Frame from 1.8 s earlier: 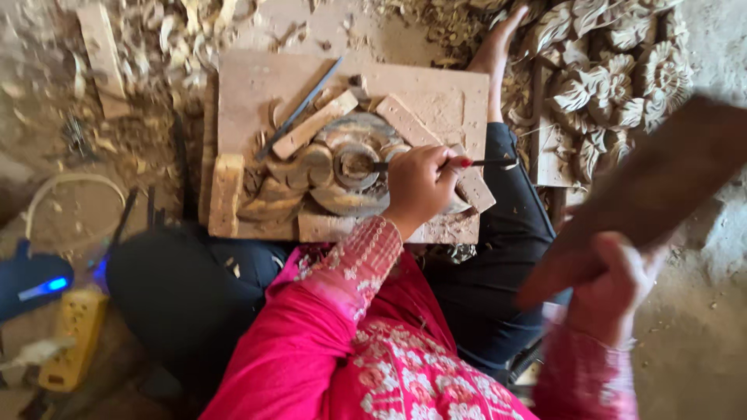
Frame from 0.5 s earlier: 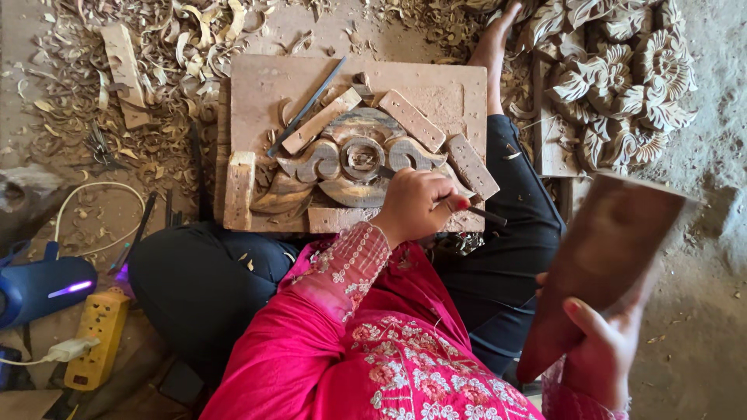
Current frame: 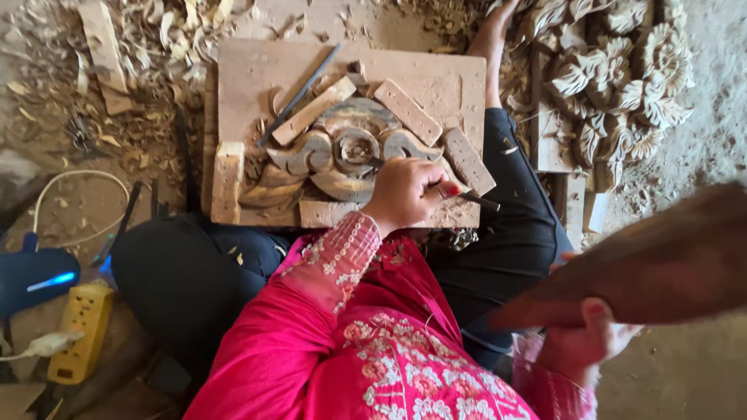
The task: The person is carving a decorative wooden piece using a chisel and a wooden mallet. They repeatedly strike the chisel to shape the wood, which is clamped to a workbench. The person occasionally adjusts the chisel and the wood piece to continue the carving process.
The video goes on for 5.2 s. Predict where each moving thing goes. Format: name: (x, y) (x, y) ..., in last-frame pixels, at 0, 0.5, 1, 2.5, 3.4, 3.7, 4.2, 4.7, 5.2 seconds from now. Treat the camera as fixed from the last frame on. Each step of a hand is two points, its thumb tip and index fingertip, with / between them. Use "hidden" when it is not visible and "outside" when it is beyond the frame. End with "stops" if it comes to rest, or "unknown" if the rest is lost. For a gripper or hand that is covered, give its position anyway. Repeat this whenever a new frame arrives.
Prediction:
wooden mallet: (636, 271) (552, 251) (533, 260) (453, 280) (465, 277) (398, 362) (368, 333) (345, 373) (468, 210)
wide-tipped metal chisel: (444, 187) (325, 142) (402, 218) (346, 181) (363, 231) (356, 234) (351, 223) (346, 223) (297, 172)
left hand: (458, 189)/(437, 191) (413, 165)/(414, 187) (431, 218)/(404, 231) (380, 190)/(368, 204) (380, 239)/(356, 236) (371, 237)/(352, 235) (365, 241)/(347, 233) (361, 232)/(343, 224) (253, 137)/(289, 177)
right hand: (545, 292)/(593, 239) (520, 295)/(590, 230) (510, 296)/(579, 235) (439, 327)/(505, 302) (448, 330)/(511, 287) (430, 409)/(449, 388) (383, 386)/(351, 365) (392, 365)/(355, 325) (458, 272)/(493, 209)

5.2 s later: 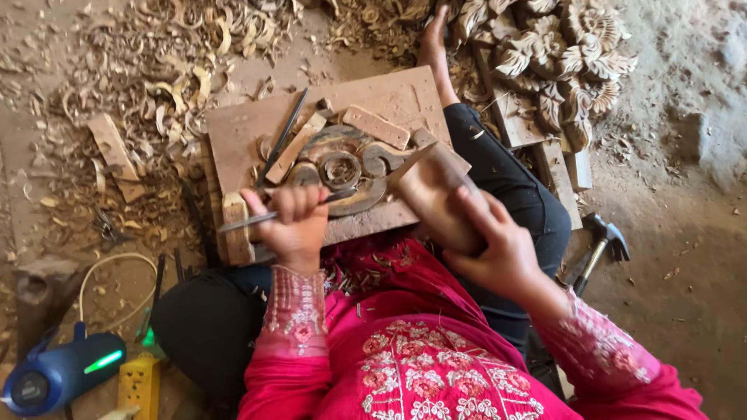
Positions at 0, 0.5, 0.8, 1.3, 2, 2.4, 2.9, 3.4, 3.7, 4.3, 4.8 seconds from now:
wooden mallet: (438, 201) (442, 200) (440, 200) (418, 183) (295, 160) (306, 179) (440, 194) stops
wide-tipped metal chisel: (286, 211) (268, 224) (274, 223) (293, 225) hidden hidden (284, 138) (321, 191) (306, 183) (331, 180) (290, 139)
left hand: (242, 191)/(280, 217) (281, 213)/(276, 212) (288, 212)/(283, 212) (314, 211)/(306, 204) (311, 218)/(301, 212) (320, 203)/(313, 198) (295, 133)/(298, 142) (349, 183)/(344, 175) (333, 151)/(326, 158) (340, 171)/(343, 160) (313, 129)/(312, 134)
right hand: (448, 259)/(457, 193) (447, 245)/(457, 184) (446, 245)/(456, 184) (429, 233)/(449, 156) (301, 239)/(225, 259) (350, 193)/(291, 167) (448, 244)/(467, 174) (447, 240)/(466, 174) stops

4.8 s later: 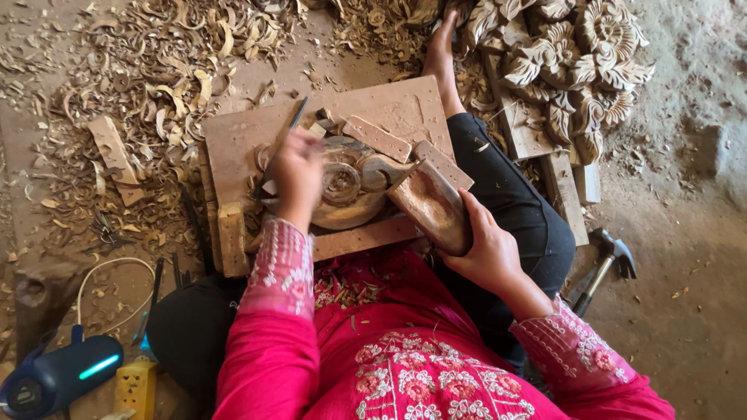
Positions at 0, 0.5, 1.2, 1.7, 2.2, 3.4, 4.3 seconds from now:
wooden mallet: (434, 209) (434, 211) (434, 211) (434, 210) (434, 211) (435, 212) (429, 162)
wide-tipped metal chisel: (286, 146) (286, 147) (259, 208) (248, 206) hidden (246, 190) (246, 190)
narrow dark metal chisel: (285, 140) (285, 140) (285, 140) (285, 140) (282, 145) (302, 207) hidden
left hand: (311, 136)/(310, 140) (306, 153)/(309, 150) (261, 199)/(259, 204) (253, 203)/(248, 210) (277, 153)/(270, 153) (320, 194)/(313, 193) (339, 178)/(333, 168)
right hand: (440, 254)/(463, 189) (442, 255)/(465, 191) (441, 256)/(466, 191) (441, 256)/(466, 191) (441, 256)/(466, 192) (443, 256)/(468, 193) (422, 181)/(427, 141)

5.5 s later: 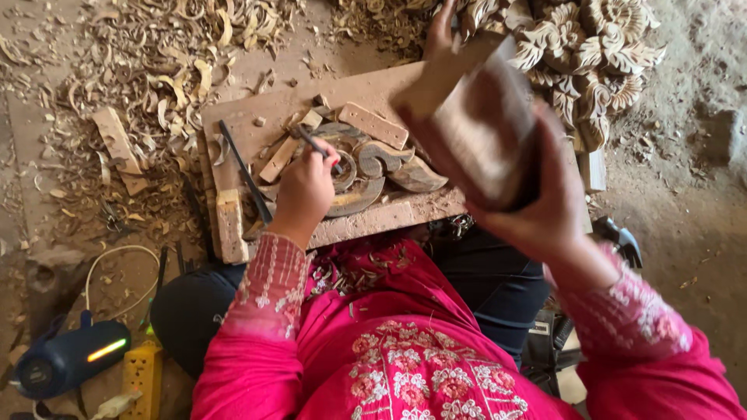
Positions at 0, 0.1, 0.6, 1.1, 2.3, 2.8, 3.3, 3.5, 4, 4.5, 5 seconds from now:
wooden mallet: (479, 131) (514, 92) (438, 93) (462, 115) (430, 118) (409, 92) (461, 108) (462, 117) (330, 155) (365, 134) (467, 145)
narrow dark metal chisel: (317, 148) (323, 145) (303, 191) (312, 151) (334, 146) (313, 181) (296, 184) (301, 184) (298, 168) (295, 153) (293, 162)
left hand: (333, 157)/(330, 156) (336, 154)/(333, 155) (334, 195)/(337, 190) (330, 162)/(325, 160) (333, 162)/(338, 154) (321, 173)/(321, 175) (320, 179)/(315, 179) (323, 180)/(318, 180) (332, 165)/(327, 142) (312, 167)/(314, 168) (318, 164)/(309, 162)
right hand: (473, 202)/(550, 116) (464, 168)/(586, 78) (438, 164)/(493, 79) (461, 184)/(520, 96) (456, 178)/(495, 88) (431, 151)/(463, 67) (465, 184)/(526, 92) (464, 191)/(531, 95) (394, 225)/(355, 120) (417, 223)/(410, 95) (466, 222)/(512, 105)

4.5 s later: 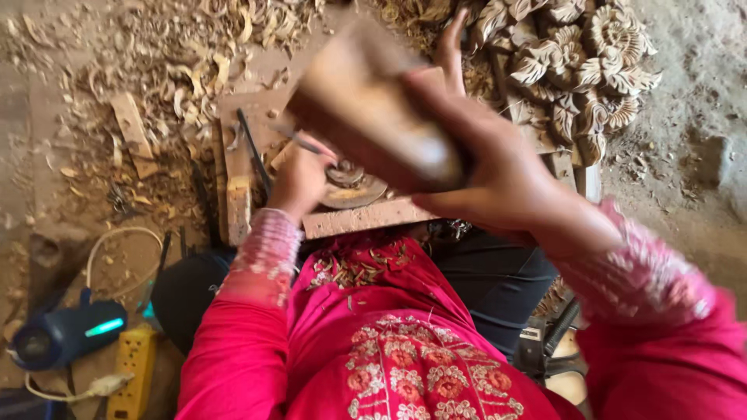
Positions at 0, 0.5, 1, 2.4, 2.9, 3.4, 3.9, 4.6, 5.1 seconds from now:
wooden mallet: (379, 114) (472, 134) (474, 130) (467, 119) (442, 154) (451, 186) stops
narrow dark metal chisel: (306, 144) (305, 150) (327, 156) (346, 156) (239, 153) (358, 175) (353, 153) (348, 158) (337, 159)
left hand: (322, 158)/(323, 159) (328, 154)/(320, 151) (340, 156)/(335, 157) (350, 154)/(347, 155) (276, 135)/(276, 137) (340, 172)/(357, 156) (345, 154)/(340, 151) (344, 155)/(346, 138) (341, 160)/(348, 150)
right hand: (423, 201)/(423, 78) (469, 207)/(516, 97) (477, 221)/(532, 98) (437, 225)/(470, 105) (449, 219)/(469, 125) (457, 233)/(471, 163) stops

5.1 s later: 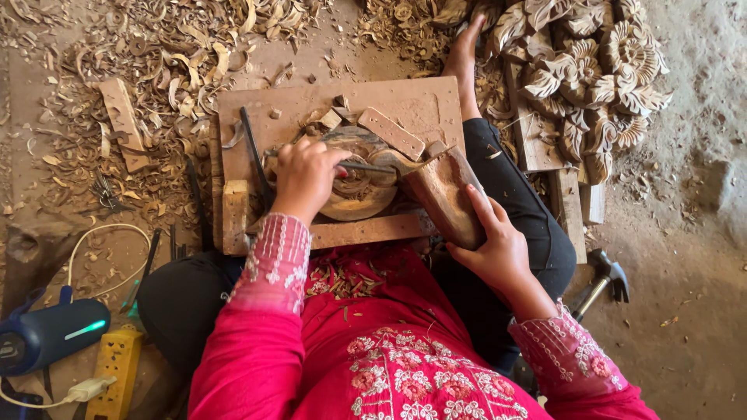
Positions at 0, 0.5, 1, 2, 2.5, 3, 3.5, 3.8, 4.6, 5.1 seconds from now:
wooden mallet: (448, 201) (448, 202) (450, 200) (451, 201) (452, 201) (453, 201) (468, 183) (493, 109) (454, 209) (451, 208)
narrow dark metal chisel: (333, 162) (286, 107) (276, 124) (289, 181) (301, 173) (306, 170) (341, 155) (365, 153) (215, 168) (242, 170)
left hand: (337, 163)/(345, 154) (304, 101)/(282, 91) (305, 131)/(301, 131) (319, 175)/(310, 175) (333, 174)/(324, 175) (340, 170)/(330, 171) (362, 168)/(348, 169) (373, 165)/(359, 157) (233, 178)/(225, 188) (270, 149)/(257, 155)
right hand: (450, 249)/(471, 186) (451, 250)/(471, 187) (449, 249)/(472, 187) (451, 249)/(473, 188) (452, 249)/(474, 188) (452, 250)/(475, 188) (461, 236)/(496, 168) (455, 163)/(484, 111) (458, 254)/(490, 185) (457, 252)/(487, 185)

